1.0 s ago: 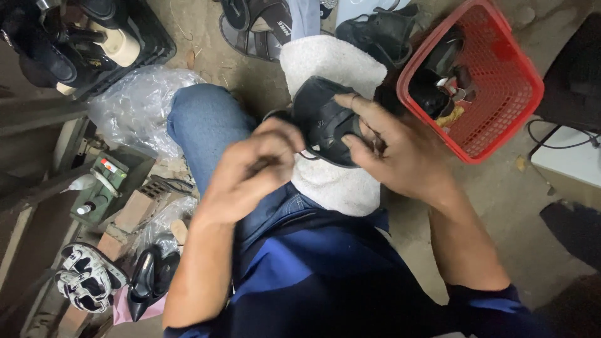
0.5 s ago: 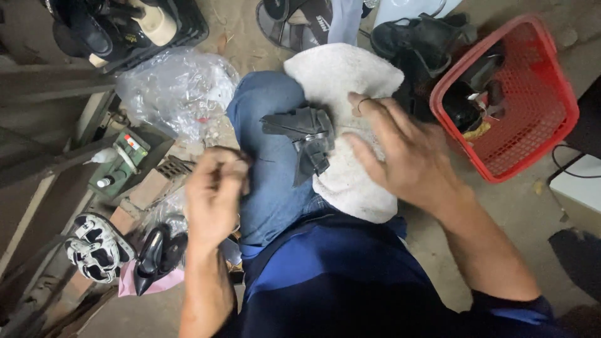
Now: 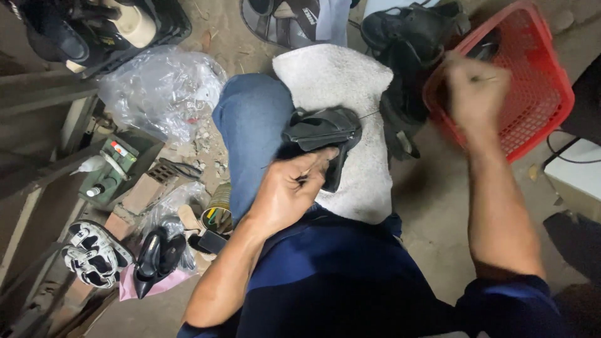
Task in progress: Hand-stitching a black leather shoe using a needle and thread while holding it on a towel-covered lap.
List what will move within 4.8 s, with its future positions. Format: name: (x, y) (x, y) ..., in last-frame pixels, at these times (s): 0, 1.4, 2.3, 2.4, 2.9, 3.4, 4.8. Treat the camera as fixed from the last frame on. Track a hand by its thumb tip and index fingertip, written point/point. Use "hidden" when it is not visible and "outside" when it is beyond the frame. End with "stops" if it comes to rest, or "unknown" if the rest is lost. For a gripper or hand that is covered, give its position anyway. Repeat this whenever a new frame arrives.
black leather shoe: (324, 139) (384, 167) (381, 168) (381, 166) (384, 152) (384, 152) (322, 153)
black thread: (372, 114) (402, 106) (357, 90) (357, 90) (357, 90) (357, 90) hidden
stitching needle: (485, 79) hidden hidden (440, 128) (474, 107) hidden hidden
left hand: (325, 169)/(338, 163) (271, 160)/(264, 143) (326, 184)/(340, 157) (328, 193)/(343, 164) (345, 178)/(357, 146) (344, 170)/(359, 141) (295, 174)/(303, 154)
right hand: (440, 65)/(437, 87) (406, 154)/(407, 144) (413, 154)/(426, 144) (411, 147)/(424, 131) (409, 132)/(430, 126) (407, 125)/(428, 124) (338, 148)/(348, 139)

